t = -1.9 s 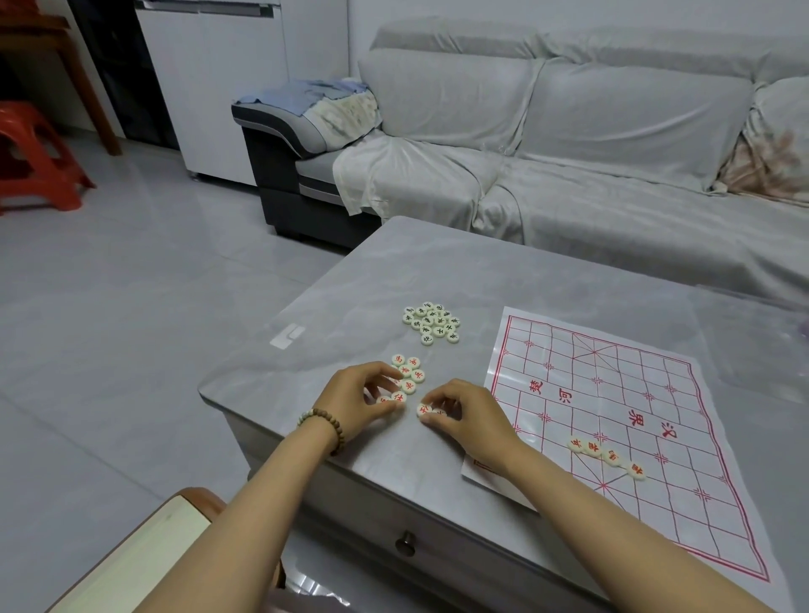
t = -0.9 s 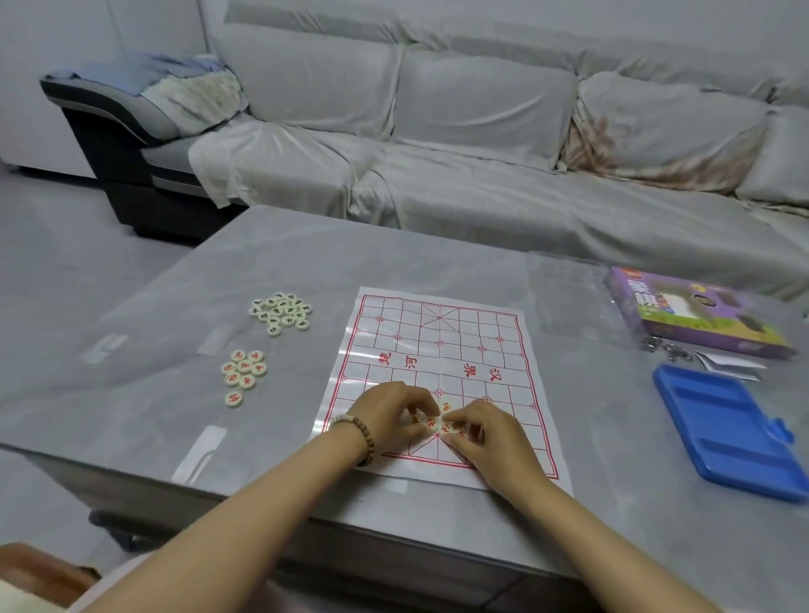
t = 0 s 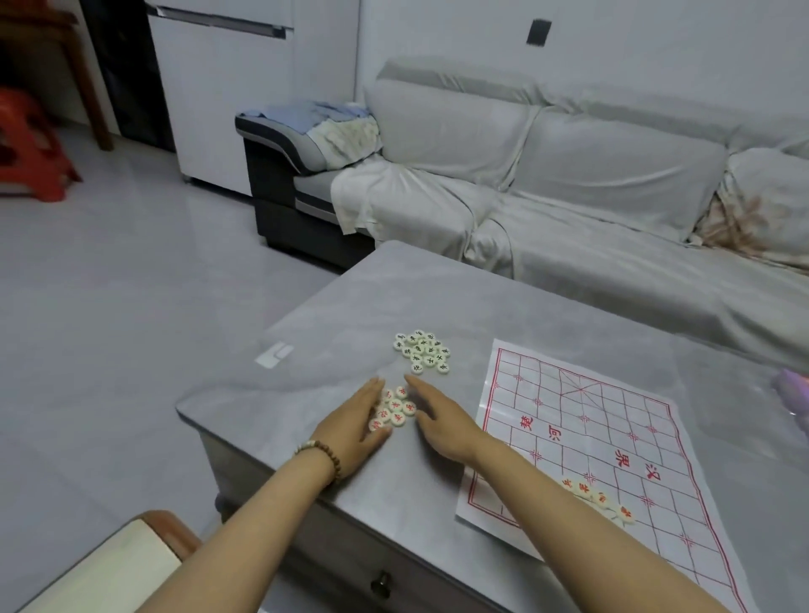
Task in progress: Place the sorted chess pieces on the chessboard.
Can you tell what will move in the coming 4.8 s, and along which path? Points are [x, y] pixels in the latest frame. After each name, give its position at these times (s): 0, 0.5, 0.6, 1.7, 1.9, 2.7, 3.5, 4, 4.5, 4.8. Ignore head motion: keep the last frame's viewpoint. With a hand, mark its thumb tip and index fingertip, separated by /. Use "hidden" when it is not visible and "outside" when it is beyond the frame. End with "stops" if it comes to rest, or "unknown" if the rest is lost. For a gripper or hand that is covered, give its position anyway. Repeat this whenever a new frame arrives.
red-character chess piece: hidden [372, 424] [372, 424] [532, 452] [544, 456] stops
red-character chess piece: hidden [387, 424] [388, 424] [546, 456] [557, 461] stops
red-character chess piece: hidden [414, 422] [418, 422] [669, 491] [644, 497] stops
red-character chess piece: hidden hidden hidden [685, 500] [660, 505] [658, 515] stops
pair of red-character chess pieces: hidden hidden hidden hidden hidden hidden [382, 402] [500, 447] [539, 488] [528, 487]
red-character chess piece: hidden hidden hidden hidden hidden hidden [412, 414] [595, 474] [670, 542] [655, 547]
red-character chess piece: hidden hidden hidden hidden hidden hidden [426, 418] [612, 481] [691, 553] [680, 558]
left hand: [393, 422]/[384, 374] [389, 429]/[392, 399] [390, 430]/[394, 403] [548, 457]/[554, 435] [561, 462]/[564, 438] [395, 437]/[386, 387] [391, 405]/[394, 373] [512, 454]/[515, 425] [558, 494]/[561, 468] [539, 440]/[526, 417]
right hand: [419, 410]/[408, 374] [410, 427]/[403, 409] [413, 427]/[410, 407] [663, 498]/[657, 479] [639, 498]/[629, 481] [437, 430]/[437, 402] [408, 415]/[413, 408] [592, 485]/[591, 466] [660, 548]/[662, 531] [680, 503]/[670, 477]

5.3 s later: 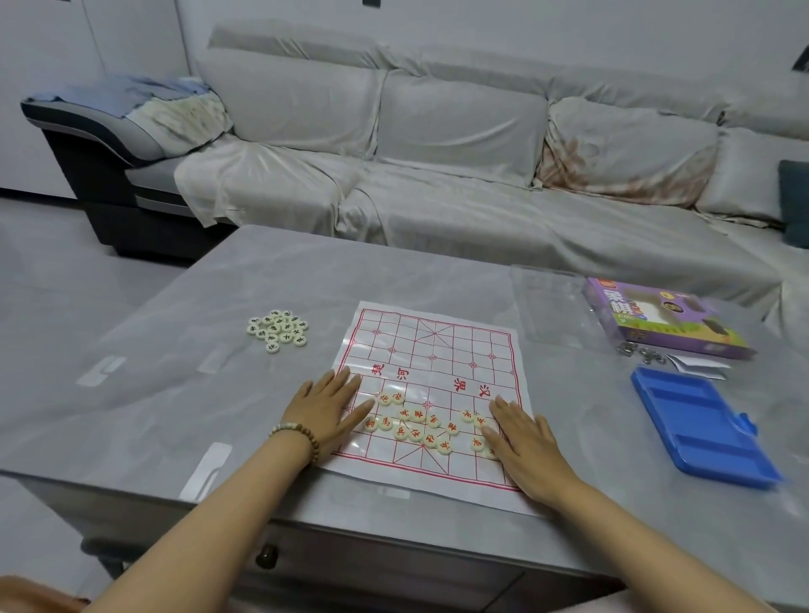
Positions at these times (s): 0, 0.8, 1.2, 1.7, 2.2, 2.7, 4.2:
pair of black-character chess pieces: hidden hidden hidden [249, 359] [261, 351] [366, 327] [425, 340]
pair of black-character chess pieces: hidden hidden hidden [296, 355] [295, 354] [418, 324] [447, 345]
left hand: [368, 402]/[360, 370] [286, 345]/[256, 312] [277, 351]/[271, 327] [273, 361]/[272, 349] [274, 356]/[272, 345] [374, 332]/[373, 320] [244, 363]/[249, 345]
right hand: [484, 427]/[492, 396] [300, 343]/[309, 312] [298, 352]/[292, 329] [293, 362]/[291, 353] [290, 360]/[287, 351] [413, 331]/[411, 323] [280, 367]/[278, 351]

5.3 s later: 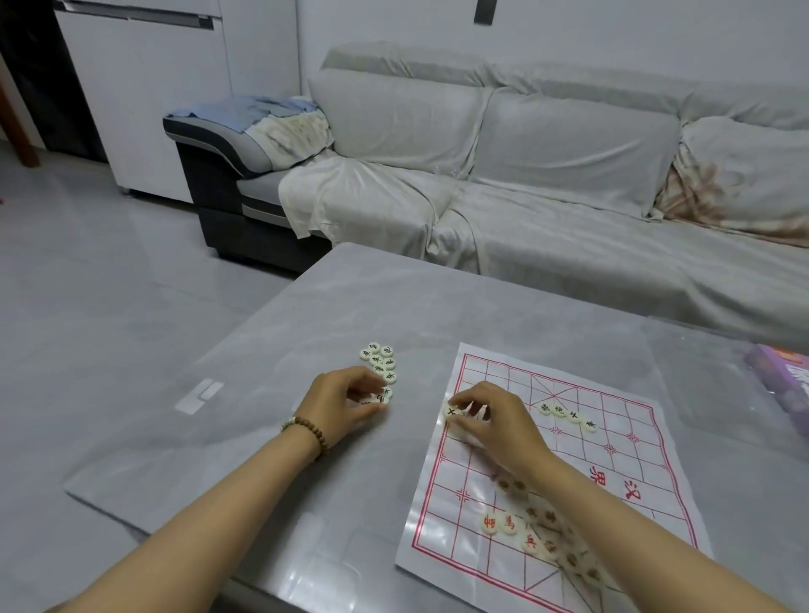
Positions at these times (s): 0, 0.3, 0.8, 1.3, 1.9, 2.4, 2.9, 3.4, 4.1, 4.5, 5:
pair of black-character chess pieces: [378, 397] [491, 401] [554, 421] [549, 423] [542, 425] [542, 425] [542, 425] [542, 425] hidden hidden hidden
pair of black-character chess pieces: [455, 411] [557, 412] [580, 431] [579, 434] [579, 434] [579, 434] [579, 434] [579, 434] hidden hidden hidden
pair of black-character chess pieces: hidden hidden hidden hidden hidden hidden [343, 427] [342, 430] [524, 429] [544, 428] [543, 428]
pair of black-character chess pieces: hidden hidden hidden hidden hidden hidden [381, 424] [388, 430] [569, 443] [579, 439] [579, 441]
left hand: [384, 406]/[386, 390] [499, 409]/[500, 387] [557, 426]/[559, 409] [408, 361]/[398, 331] [377, 425]/[373, 370] [362, 447]/[353, 400] [359, 446]/[357, 417] [355, 437]/[356, 419] [535, 438]/[536, 421] [556, 435]/[554, 420] [526, 414]/[523, 400]
right hand: [448, 415]/[446, 402] [562, 419]/[558, 406] [569, 431]/[568, 413] [461, 394]/[459, 376] [412, 406]/[406, 381] [374, 434]/[372, 403] [369, 433]/[366, 417] [377, 433]/[376, 421] [564, 446]/[562, 435] [573, 441]/[571, 428] [568, 430]/[568, 417]

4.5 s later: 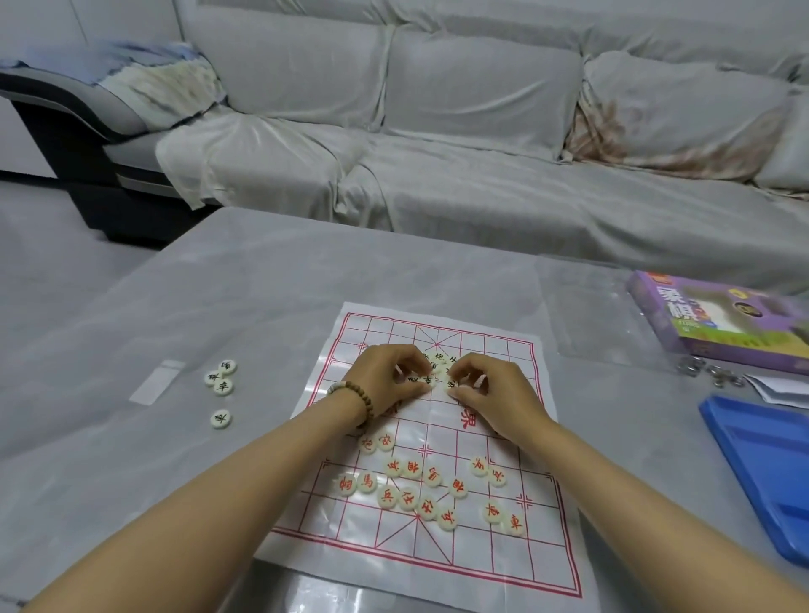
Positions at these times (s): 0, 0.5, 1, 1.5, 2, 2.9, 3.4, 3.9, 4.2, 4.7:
red-character chess piece: [497, 476] [497, 476] [497, 476] [497, 476] [497, 476] [497, 476] [497, 476] [497, 476] [497, 475] [545, 473]
pair of black-character chess pieces: hidden hidden hidden [165, 411] [165, 410] [420, 336] stops
pair of black-character chess pieces: hidden hidden hidden [219, 400] [220, 405] [470, 342] [470, 349] stops
left hand: [432, 384]/[431, 369] [397, 367]/[396, 353] [230, 379]/[251, 359] [178, 417]/[190, 385] [183, 413]/[179, 389] [430, 339]/[431, 322] [416, 362]/[419, 350] [472, 483]/[467, 439] [471, 466]/[475, 437] [477, 458]/[479, 446]
right hand: [448, 388]/[447, 375] [439, 377]/[439, 364] [271, 392]/[270, 376] [205, 407]/[214, 381] [208, 408]/[213, 397] [458, 347]/[462, 339] [503, 400]/[500, 387] [547, 495]/[540, 472] [498, 483]/[492, 456] [538, 482]/[541, 460]

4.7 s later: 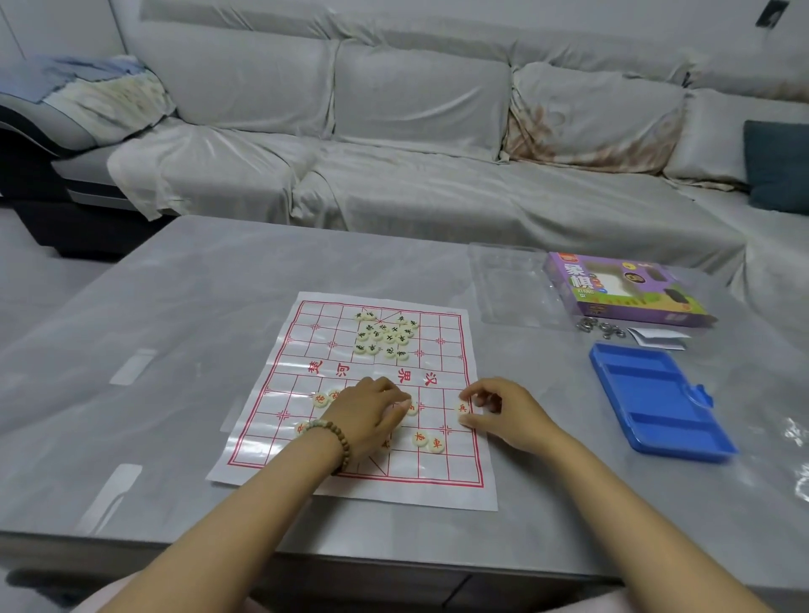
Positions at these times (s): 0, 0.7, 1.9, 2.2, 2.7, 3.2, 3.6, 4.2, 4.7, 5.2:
red-character chess piece: [421, 439] [421, 439] [421, 439] [421, 439] [421, 439] [421, 439] [421, 439] [421, 439] [421, 439] [368, 441]
red-character chess piece: [436, 444] [436, 444] [436, 444] [436, 444] [436, 444] [440, 445] [475, 481] stops
left hand: [408, 399]/[413, 393] [403, 396]/[409, 395] [407, 414]/[399, 403] [407, 415]/[406, 407] [404, 425]/[404, 411] [425, 443]/[426, 414] [429, 424]/[423, 405] [421, 403]/[424, 388] [430, 407]/[423, 392] [400, 370]/[395, 372]
right hand: [458, 415]/[461, 399] [452, 400]/[455, 382] [413, 405]/[416, 394] [415, 406]/[415, 392] [414, 405]/[416, 391] [433, 449]/[430, 431] [470, 486]/[468, 465] [477, 407]/[478, 390] [466, 410]/[468, 397] [407, 435]/[422, 418]

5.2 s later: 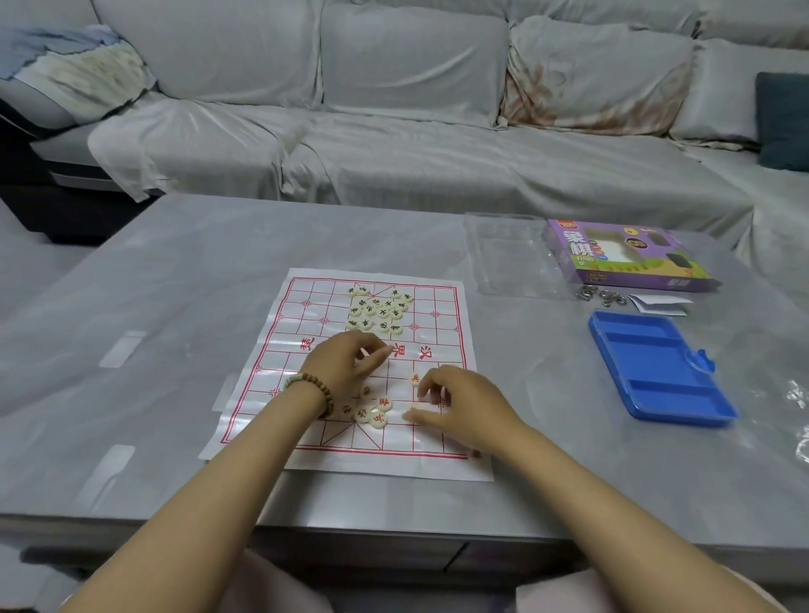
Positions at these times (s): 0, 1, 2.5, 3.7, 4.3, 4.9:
red-character chess piece: [313, 376] [313, 376] [313, 376] [274, 394] hidden hidden
red-character chess piece: [328, 373] [328, 373] [328, 373] [328, 373] [354, 343] [439, 401]
red-character chess piece: [363, 416] [243, 424] hidden [231, 441] [231, 441] hidden
left hand: [393, 345]/[388, 347] [211, 364]/[224, 356] [301, 375]/[305, 362] [285, 396]/[280, 380] [293, 388]/[286, 362] [372, 428]/[363, 355]
right hand: [402, 409]/[417, 393] [232, 430]/[230, 415] [367, 360]/[365, 346] [339, 370]/[336, 353] [347, 348]/[346, 336] [434, 403]/[425, 388]

